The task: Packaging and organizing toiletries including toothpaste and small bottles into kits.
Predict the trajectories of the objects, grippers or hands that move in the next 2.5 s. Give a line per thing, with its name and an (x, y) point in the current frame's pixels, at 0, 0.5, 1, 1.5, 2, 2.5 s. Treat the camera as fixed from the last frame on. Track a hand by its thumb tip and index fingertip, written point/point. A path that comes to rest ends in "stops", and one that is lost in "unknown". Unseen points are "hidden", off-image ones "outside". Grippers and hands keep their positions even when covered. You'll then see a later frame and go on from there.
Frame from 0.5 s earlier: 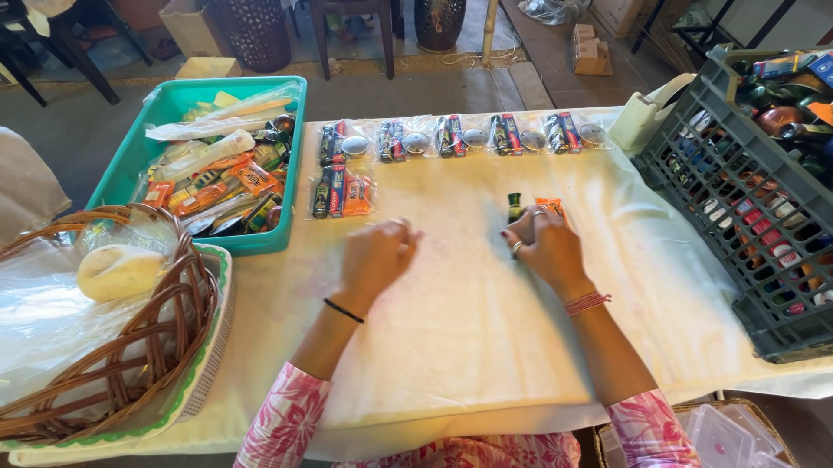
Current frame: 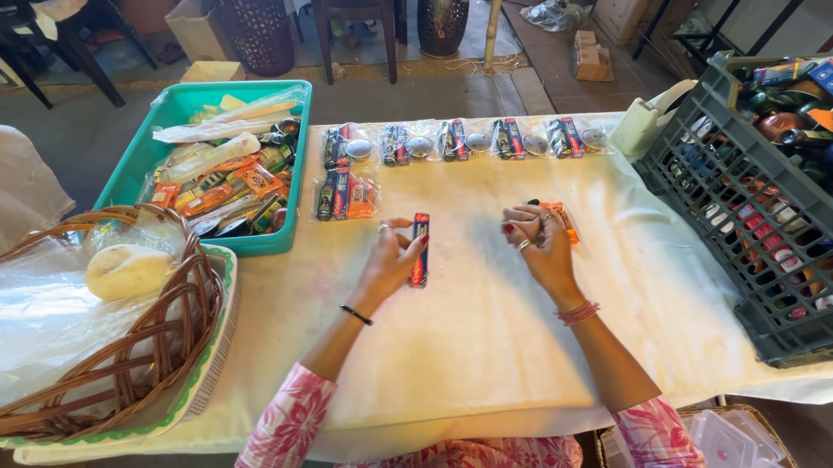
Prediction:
red and blue toothpaste box: (420, 250) (446, 248) (447, 260) (448, 249) stops
small brown cloth: hidden (512, 220) (490, 220) (469, 221) (467, 222) hidden
left hand: (430, 245)/(407, 230) (447, 279)/(451, 236) (456, 274)/(457, 258) (447, 266)/(446, 242) (443, 262)/(442, 240) (429, 251)/(446, 243)
right hand: (511, 227)/(516, 208) (511, 231)/(509, 216) (483, 252)/(458, 233) (498, 250)/(470, 216) (497, 253)/(471, 218) (494, 269)/(454, 230)

